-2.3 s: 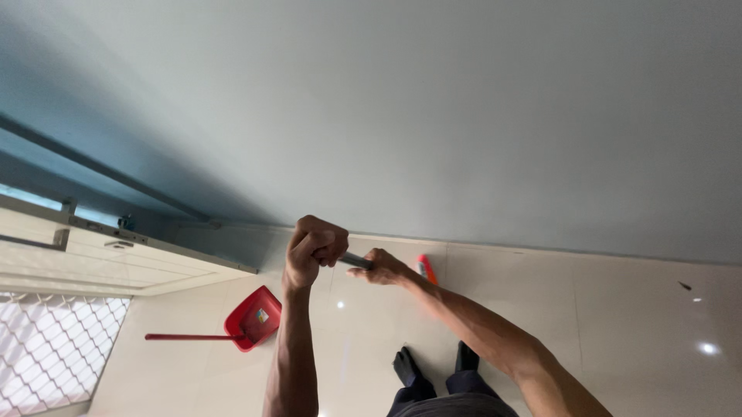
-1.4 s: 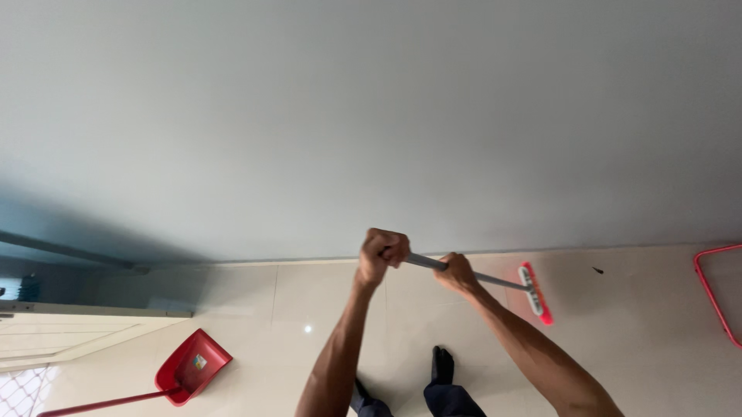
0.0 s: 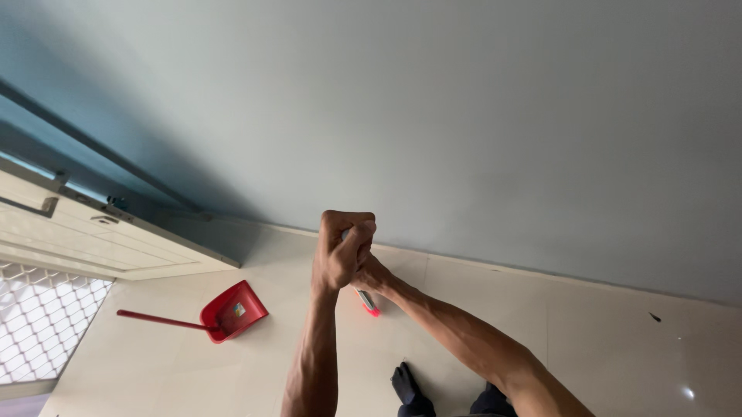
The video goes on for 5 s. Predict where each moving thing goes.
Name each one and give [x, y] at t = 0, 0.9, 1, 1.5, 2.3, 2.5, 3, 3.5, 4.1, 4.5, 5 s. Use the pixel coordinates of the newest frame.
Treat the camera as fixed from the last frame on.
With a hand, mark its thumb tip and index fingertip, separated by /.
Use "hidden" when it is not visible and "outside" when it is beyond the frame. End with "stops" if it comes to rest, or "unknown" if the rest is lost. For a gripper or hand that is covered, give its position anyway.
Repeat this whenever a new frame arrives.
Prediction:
broom with grey handle and red bristles: [362, 294] [632, 282] [617, 280] [524, 302] [573, 275] [665, 277] [661, 280] [501, 286] [590, 285] [728, 278] [690, 279]
left hand: [366, 227]/[354, 251] [608, 239]/[601, 257] [595, 234]/[589, 253] [531, 250]/[507, 254] [583, 211]/[577, 241] [646, 213]/[652, 238] [664, 229]/[660, 252] [506, 247]/[499, 278] [688, 235]/[638, 249] outside [718, 226]/[709, 260]
right hand: [337, 267]/[346, 273] [589, 286]/[603, 291] [574, 284]/[592, 293] [462, 269]/[471, 271] [532, 276]/[551, 288] [618, 276]/[633, 289] [603, 279]/[631, 290] [450, 289]/[479, 293] [529, 283]/[552, 291] [666, 284]/[683, 293] [630, 279]/[653, 289]

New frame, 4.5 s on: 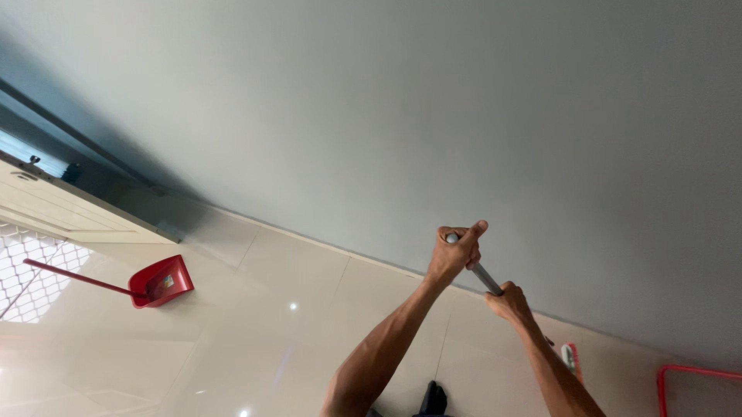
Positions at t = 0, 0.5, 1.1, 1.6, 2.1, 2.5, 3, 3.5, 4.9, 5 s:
broom with grey handle and red bristles: [497, 291] [471, 288] [276, 284] [345, 291] [530, 318] [481, 308] [311, 301] [344, 350] [395, 361] [371, 407]
left hand: [486, 224]/[469, 258] [461, 237]/[446, 266] [259, 243]/[236, 278] [349, 234]/[326, 274] [512, 276]/[498, 297] [463, 271]/[443, 291] [294, 282]/[263, 305] [397, 303]/[365, 321] [394, 340]/[366, 356] [377, 362]/[344, 369]
right hand: [487, 296]/[497, 307] [454, 288]/[470, 299] [280, 283]/[290, 288] [341, 292]/[350, 294] [513, 314]/[515, 322] [459, 306]/[473, 315] [306, 297]/[315, 304] [327, 299]/[335, 300] [370, 353]/[401, 353] [341, 355]/[361, 355]

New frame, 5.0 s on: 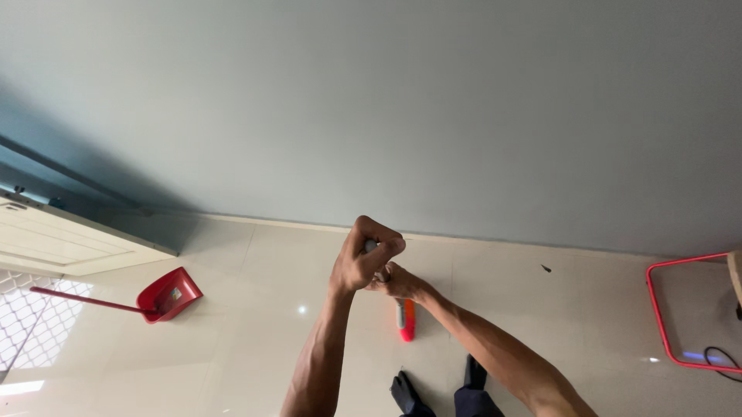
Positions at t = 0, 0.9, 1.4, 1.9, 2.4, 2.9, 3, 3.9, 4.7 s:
broom with grey handle and red bristles: [400, 306] [590, 312] [558, 315] [397, 348] [444, 369] [643, 371] [652, 391] [376, 354] [631, 406]
left hand: [398, 243]/[371, 256] [583, 271]/[576, 294] [547, 278]/[530, 299] [433, 300]/[399, 314] [507, 323]/[468, 341] [615, 317]/[614, 343] [627, 343]/[621, 366] [400, 340]/[368, 361] [608, 344]/[588, 370]
right hand: [364, 285]/[382, 282] [565, 318]/[577, 322] [531, 318]/[548, 323] [376, 298]/[377, 304] [421, 318]/[425, 318] [604, 366]/[615, 371] [609, 385]/[622, 386] [354, 338]/[369, 346] [589, 392]/[600, 395]

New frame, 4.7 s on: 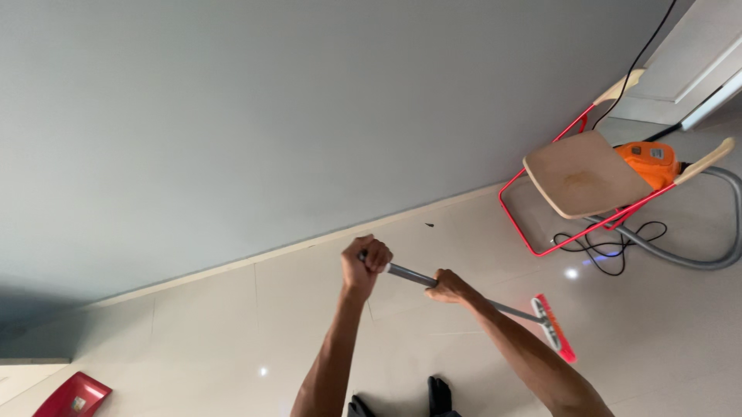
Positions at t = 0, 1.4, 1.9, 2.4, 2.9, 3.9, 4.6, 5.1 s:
broom with grey handle and red bristles: [432, 283] [228, 391] [449, 349] [445, 364] [223, 414] [493, 378] outside outside
left hand: [369, 237]/[363, 261] [130, 382]/[155, 411] [391, 304]/[388, 330] [390, 317]/[390, 348] [147, 408]/outside [443, 339]/[445, 368] outside outside
right hand: [429, 293]/[438, 292] [235, 372]/[260, 376] [442, 343]/[456, 347] [429, 359]/[447, 367] [230, 398]/[246, 404] [479, 366]/[485, 368] outside outside

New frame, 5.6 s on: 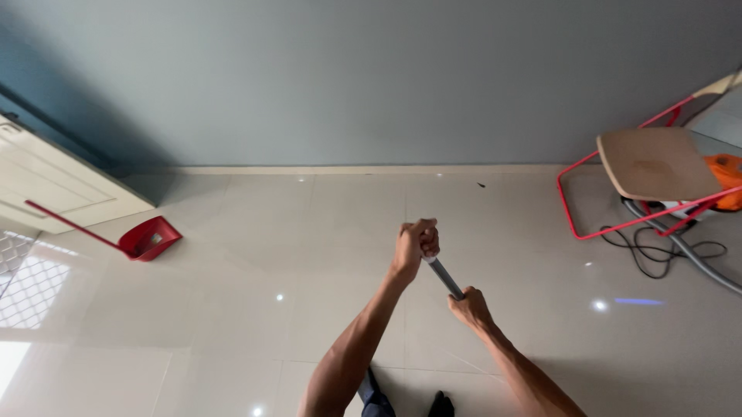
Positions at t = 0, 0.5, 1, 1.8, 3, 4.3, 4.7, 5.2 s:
broom with grey handle and red bristles: [459, 297] [502, 339] [314, 284] [348, 313] [319, 348] outside outside outside
left hand: [431, 221]/[417, 240] [476, 280]/[462, 297] [276, 221]/[256, 250] [351, 262]/[340, 290] [283, 301]/[257, 325] outside [422, 403]/outside outside
right hand: [449, 297]/[461, 308] [478, 338]/[495, 349] [305, 284]/[324, 293] [340, 308]/[353, 316] [309, 333]/[330, 349] outside [429, 414]/outside [223, 382]/[238, 389]

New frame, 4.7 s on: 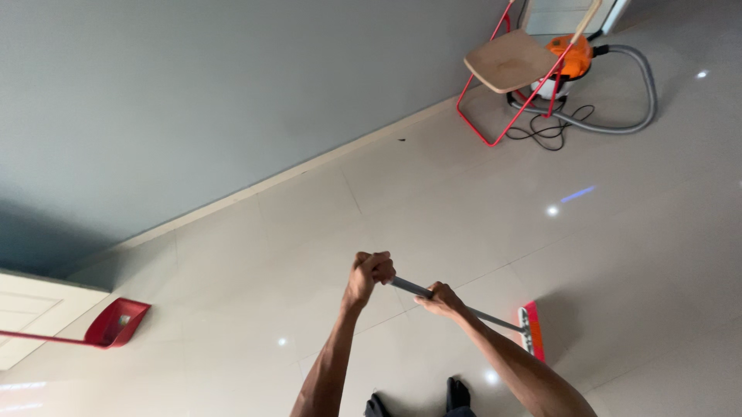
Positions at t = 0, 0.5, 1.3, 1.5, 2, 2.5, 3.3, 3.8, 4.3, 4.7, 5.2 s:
broom with grey handle and red bristles: [429, 294] [239, 340] [434, 335] [506, 355] [410, 358] [298, 415] [561, 389] [465, 392] [276, 415] outside outside
left hand: [383, 253]/[368, 276] [215, 320]/[211, 333] [390, 305]/[370, 332] [468, 330]/[453, 352] [362, 328]/[339, 356] [262, 390]/[236, 408] [526, 363]/[515, 388] [427, 353]/[404, 377] outside outside [475, 411]/outside
right hand: [416, 298]/[430, 305] [231, 338]/[248, 342] [424, 325]/[434, 338] [493, 348]/[495, 352] [393, 351]/[413, 356] [258, 366]/[269, 370] [546, 375]/[548, 384] [447, 375]/[464, 386] [274, 386]/[280, 388] [335, 388]/[347, 400] outside

